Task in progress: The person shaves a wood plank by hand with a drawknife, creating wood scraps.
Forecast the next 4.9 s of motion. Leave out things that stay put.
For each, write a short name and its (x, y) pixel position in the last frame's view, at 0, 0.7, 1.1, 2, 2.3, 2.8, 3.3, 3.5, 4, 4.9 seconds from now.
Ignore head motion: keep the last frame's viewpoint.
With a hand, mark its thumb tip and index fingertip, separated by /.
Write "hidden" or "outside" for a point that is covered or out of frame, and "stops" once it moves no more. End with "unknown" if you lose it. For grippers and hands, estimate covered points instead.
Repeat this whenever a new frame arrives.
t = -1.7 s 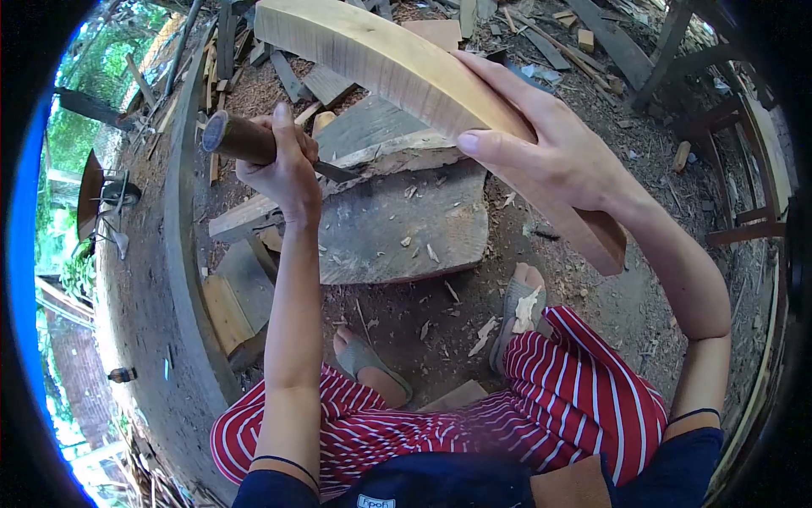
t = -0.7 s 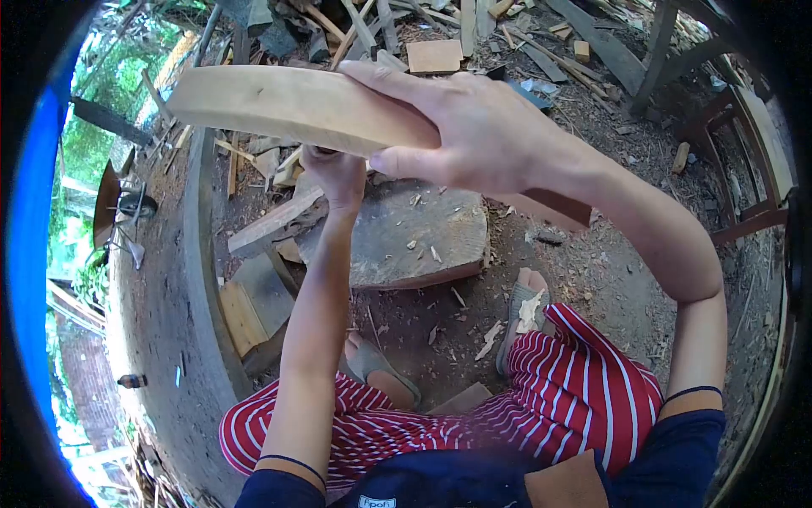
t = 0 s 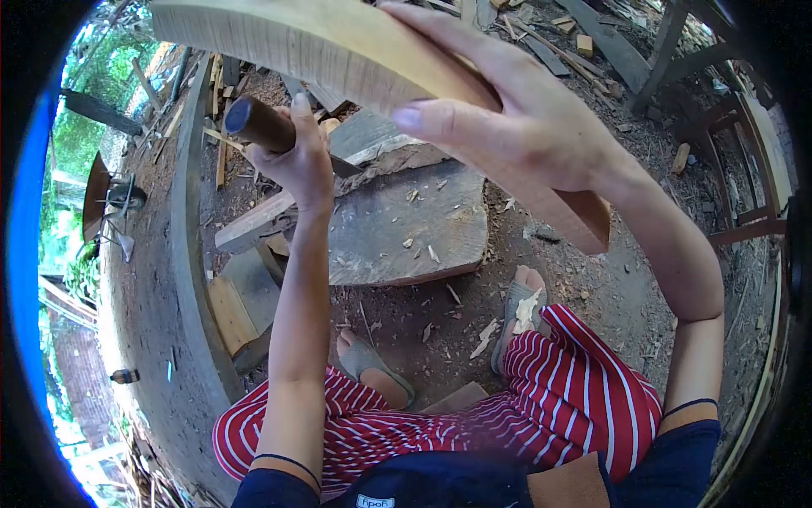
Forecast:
wood-handled chisel: (287, 137) (294, 144) (299, 136) (284, 147) (280, 150) (287, 153) (320, 126) (329, 126) (284, 159) (372, 108)
curved light wooden block: (412, 86) (398, 104) (383, 67) (331, 81) (341, 86) (360, 120) (412, 100) (417, 94) (488, 126) (504, 154)
left hand: (299, 99)/(296, 119) (301, 115)/(295, 115) (308, 106)/(301, 116) (306, 121)/(263, 119) (312, 129)/(290, 119) (328, 119)/(308, 114) (354, 107)/(339, 101) (363, 110)/(351, 103) (281, 115)/(283, 136) (399, 66)/(386, 88)
right hand: (422, 155)/outside (404, 144)/(393, 50) (332, 101)/(363, 34) (303, 137)/(272, 30) (321, 160)/(306, 75) (343, 158)/(315, 59) (402, 125)/(388, 44) (404, 117)/(377, 10) (491, 153)/(487, 83) (508, 185)/(511, 131)

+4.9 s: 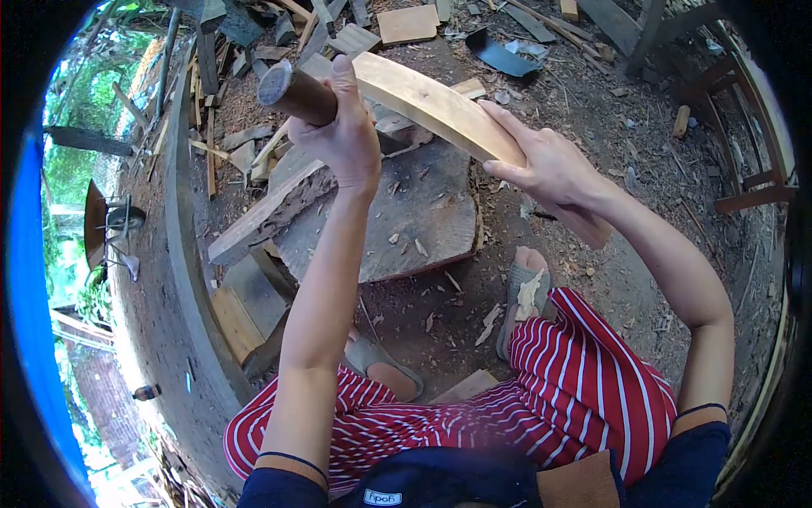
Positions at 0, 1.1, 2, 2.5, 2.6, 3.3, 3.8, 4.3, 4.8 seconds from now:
wood-handled chisel: (325, 109) (332, 127) (287, 121) (298, 102) (293, 102) (306, 99) (296, 119) (308, 84) (322, 55)
curved light wooden block: (485, 135) (477, 115) (496, 125) (494, 123) (494, 124) (511, 48) (410, 15) (458, 70) (520, 44)
left hand: (345, 58)/(338, 85) (369, 93)/(357, 101) (278, 67)/(280, 92) (317, 56)/(320, 88) (311, 52)/(311, 79) (321, 60)/(320, 81) (315, 77)/(308, 93) (319, 48)/(322, 58) (334, 1)/(333, 27)
right hand: (491, 168)/(491, 108) (475, 157)/(444, 34) (501, 153)/(499, 91) (504, 156)/(502, 93) (502, 156)/(501, 93) (478, 70)/outside (364, 82)/outside (431, 119)/outside (489, 84)/outside

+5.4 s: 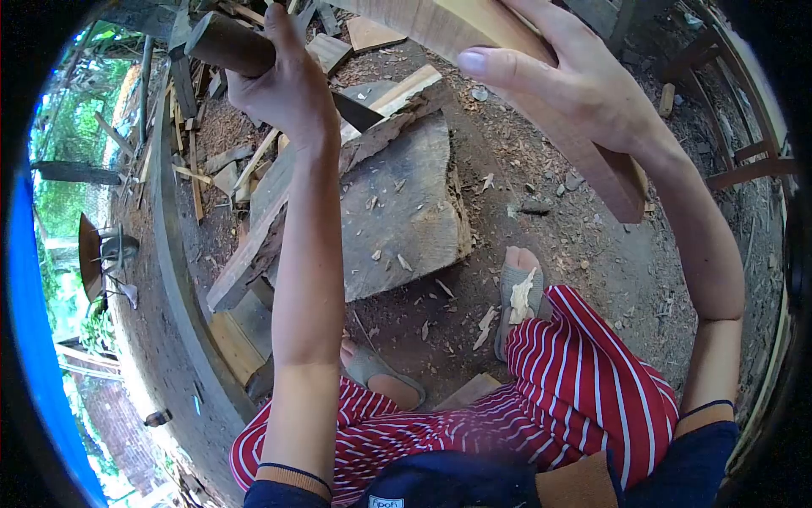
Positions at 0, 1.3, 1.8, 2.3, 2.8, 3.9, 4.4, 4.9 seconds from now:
wood-handled chisel: (279, 69) (298, 42) (297, 46) (297, 45) (304, 39) (327, 28) (338, 29) (336, 30)
curved light wooden block: (501, 36) (527, 43) (522, 41) (527, 46) (583, 39) (565, 35) (648, 35) (625, 42)
left hand: (277, 10)/(282, 40) outside/(310, 9) outside/(319, 7) outside/(309, 8) outside/(316, 6) outside outside outside
right hand: (478, 81)/outside (509, 82)/outside (494, 37)/outside (504, 53)/outside outside (511, 12)/outside unknown

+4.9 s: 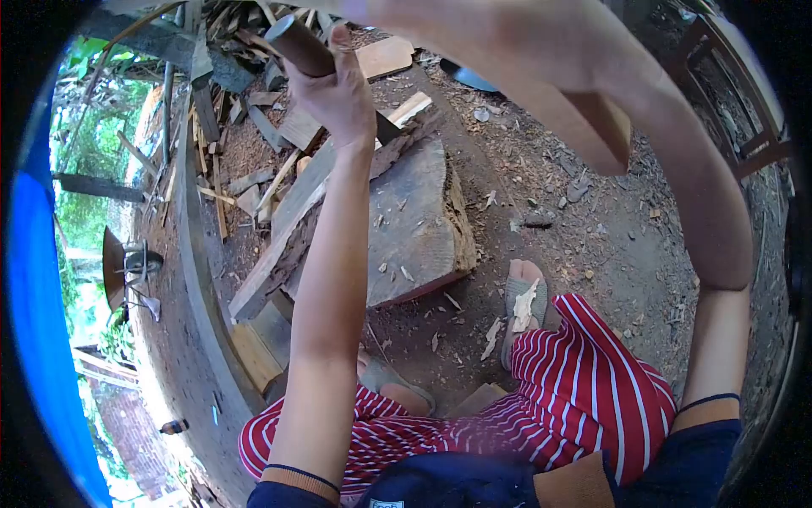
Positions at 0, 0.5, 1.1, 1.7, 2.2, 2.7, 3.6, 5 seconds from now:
wood-handled chisel: (332, 74) (295, 103) (242, 148) (259, 136) (260, 134) (275, 108) (316, 96) (366, 76)
curved light wooden block: (501, 63) (473, 118) (476, 144) (474, 143) (473, 143) (430, 62) (380, 53) (501, 34)
left hand: (352, 34)/(318, 38) (290, 59)/(291, 83) (221, 103)/(235, 130) (247, 93)/(254, 111) (250, 90)/(254, 110) (281, 71)/(283, 93) (332, 69)/(318, 73) (393, 64)/(375, 65)
right hand: (426, 61)/outside (463, 127)/(459, 105) (479, 168)/(483, 116) (481, 168)/(485, 118) (480, 170)/(485, 118) (432, 91)/(430, 19) (301, 37)/outside (404, 12)/outside

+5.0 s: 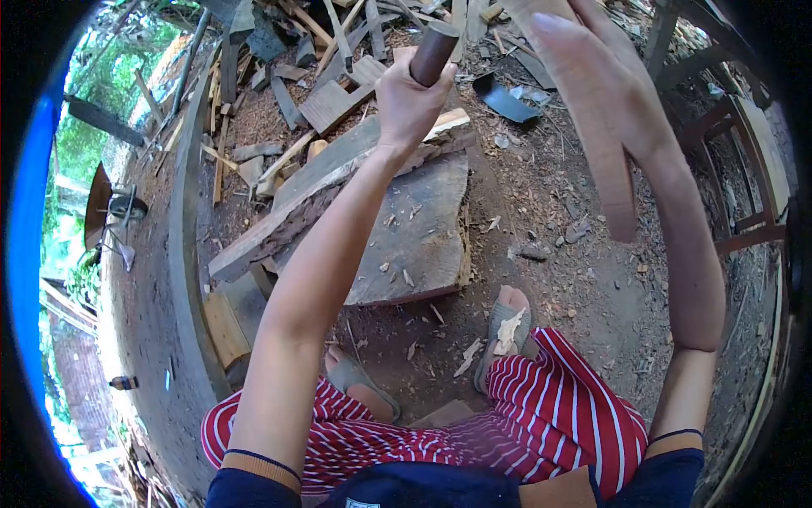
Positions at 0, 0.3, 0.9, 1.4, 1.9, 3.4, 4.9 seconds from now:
wood-handled chisel: (422, 76) (382, 85) (299, 171) (295, 181) (295, 192) (168, 345) hidden
curved light wooden block: (581, 83) (550, 107) (489, 162) (490, 163) (486, 164) (392, 182) (672, 317)
left hand: (452, 73)/(433, 68) (420, 65)/(405, 78) (233, 137)/(280, 135) (218, 159)/(276, 156) (217, 170)/(269, 140) (115, 330)/(129, 334) unknown
right hand: (516, 35)/outside (534, 84)/(515, 51) (485, 196)/(497, 141) (486, 199)/(497, 140) (488, 201)/(497, 142) (398, 217)/(381, 149) (710, 390)/(718, 339)

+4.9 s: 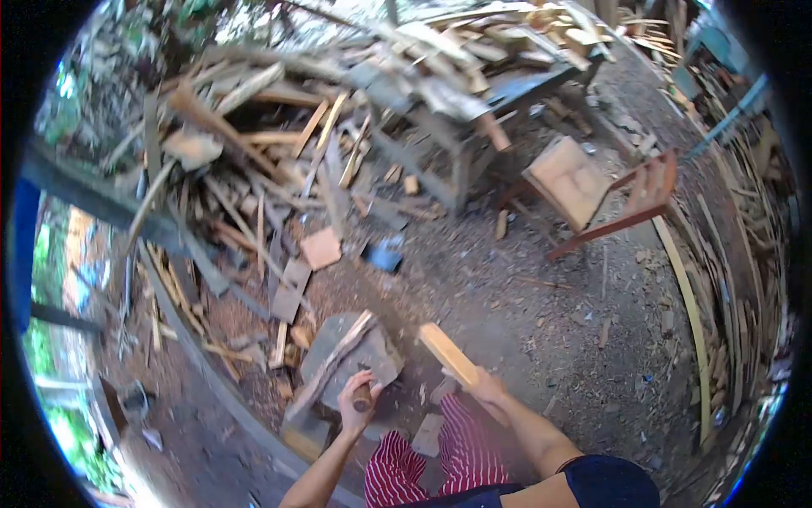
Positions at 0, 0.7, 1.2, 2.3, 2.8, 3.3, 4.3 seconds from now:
wood-handled chisel: (363, 396) (513, 268) (555, 166) (531, 69) hidden hidden hidden
curved light wooden block: (462, 366) (589, 387) (600, 251) (514, 76) stops
left hand: (380, 386)/(370, 378) (535, 259)/(525, 255) (571, 165)/(562, 161) (542, 73)/(536, 73) (517, 75)/(522, 73) (487, 91)/(489, 94) (574, 192)/(574, 201)
right hand: (465, 387)/(476, 369) (574, 390)/(583, 379) (597, 283)/(602, 271) (503, 89)/(502, 87) (563, 177)/(559, 180) (537, 207)/(535, 212) (560, 287)/(557, 288)

